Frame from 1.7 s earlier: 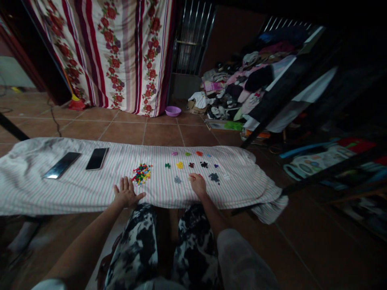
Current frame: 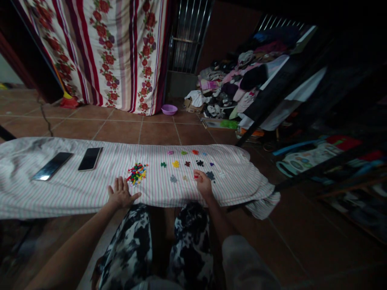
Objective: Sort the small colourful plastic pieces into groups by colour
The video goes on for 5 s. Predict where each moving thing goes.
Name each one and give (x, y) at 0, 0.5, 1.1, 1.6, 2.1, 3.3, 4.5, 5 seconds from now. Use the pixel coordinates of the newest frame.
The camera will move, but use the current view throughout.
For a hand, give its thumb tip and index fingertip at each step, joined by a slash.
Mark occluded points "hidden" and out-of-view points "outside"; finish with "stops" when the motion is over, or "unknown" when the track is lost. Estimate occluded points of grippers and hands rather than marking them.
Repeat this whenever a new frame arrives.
right hand: (199, 176)/(193, 172) (172, 179)/(169, 177) (138, 183)/(134, 182) (131, 178)/(129, 180) (129, 178)/(129, 180) (130, 177)/(130, 179) (133, 176)/(132, 178) (137, 176)/(134, 176)

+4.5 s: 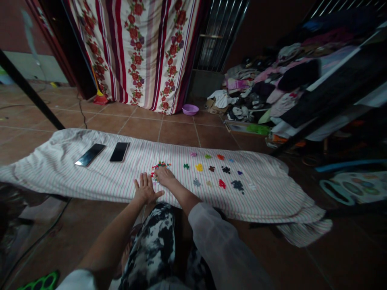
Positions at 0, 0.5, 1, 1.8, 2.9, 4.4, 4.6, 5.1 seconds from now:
small green plastic piece: hidden hidden (157, 169) (184, 163) hidden hidden hidden hidden
small green plastic piece: hidden hidden hidden hidden hidden (171, 176) (180, 169) (186, 167)
right hand: (157, 175)/(156, 176) (160, 175)/(157, 175) (159, 173)/(156, 173) (184, 166)/(181, 164) (174, 175)/(171, 172) (172, 180)/(169, 177) (182, 173)/(178, 170) (189, 170)/(184, 167)

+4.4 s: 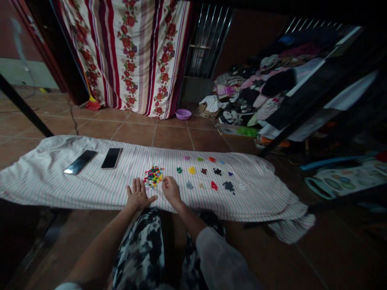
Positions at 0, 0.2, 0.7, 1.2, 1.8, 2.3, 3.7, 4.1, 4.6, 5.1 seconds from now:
small green plastic piece: (164, 180) (173, 172) (179, 170) hidden hidden hidden hidden hidden hidden hidden
right hand: (165, 183)/(162, 181) (175, 176)/(171, 174) (182, 173)/(177, 170) (178, 173)/(173, 171) (157, 184)/(153, 183) (156, 184)/(152, 182) (163, 179)/(161, 177) (163, 179)/(161, 177) (162, 181)/(160, 179) (167, 181)/(166, 180)

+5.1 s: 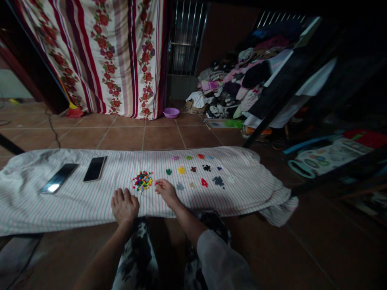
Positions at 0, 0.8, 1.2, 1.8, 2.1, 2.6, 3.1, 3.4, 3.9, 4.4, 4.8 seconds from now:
small red plastic piece: (157, 184) (191, 167) (206, 180) (204, 182) hidden hidden hidden hidden hidden hidden hidden
left hand: (131, 196)/(126, 190) (131, 196)/(127, 190) (132, 197)/(127, 190) (133, 197)/(130, 193) (133, 198)/(127, 191) (140, 204)/(128, 192) unknown
right hand: (156, 186)/(155, 184) (188, 170)/(186, 168) (209, 183)/(205, 182) (209, 184)/(203, 181) (210, 183)/(205, 182) (190, 190)/(185, 187) (227, 193)/(224, 188) (225, 188)/(220, 183) (215, 181)/(213, 177) stops

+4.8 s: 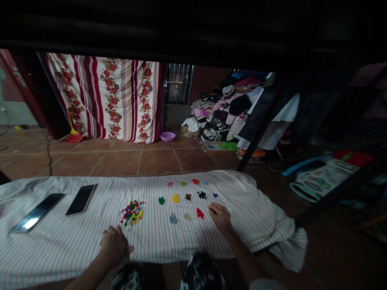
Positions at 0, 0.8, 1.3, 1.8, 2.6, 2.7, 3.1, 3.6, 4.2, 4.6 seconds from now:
small white plastic piece: hidden hidden hidden hidden (174, 208) (193, 207) (234, 213) (233, 211) hidden hidden
left hand: (133, 244)/(121, 230) (132, 244)/(118, 227) (129, 254)/(121, 233) (129, 258)/(121, 234) (126, 257)/(120, 236) (125, 258)/(120, 237) (126, 258)/(120, 238) (124, 257)/(120, 237) (124, 254)/(121, 235) (123, 254)/(121, 234)
right hand: (211, 210)/(208, 209) (179, 210)/(175, 206) (132, 229)/(127, 225) (131, 226)/(128, 226) (177, 215)/(173, 211) (195, 213)/(191, 208) (237, 218)/(232, 213) (236, 218)/(231, 212) (224, 211)/(219, 206) (184, 207)/(178, 205)

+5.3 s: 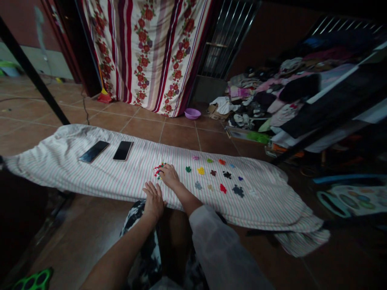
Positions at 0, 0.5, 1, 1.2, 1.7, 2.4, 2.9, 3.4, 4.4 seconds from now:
small blue plastic piece: hidden hidden (172, 168) (188, 169) (229, 175) (244, 181) hidden hidden hidden
right hand: (161, 172)/(157, 172) (161, 172)/(159, 171) (172, 171)/(171, 169) (190, 173)/(187, 170) (232, 179)/(228, 176) (245, 185)/(241, 180) unknown

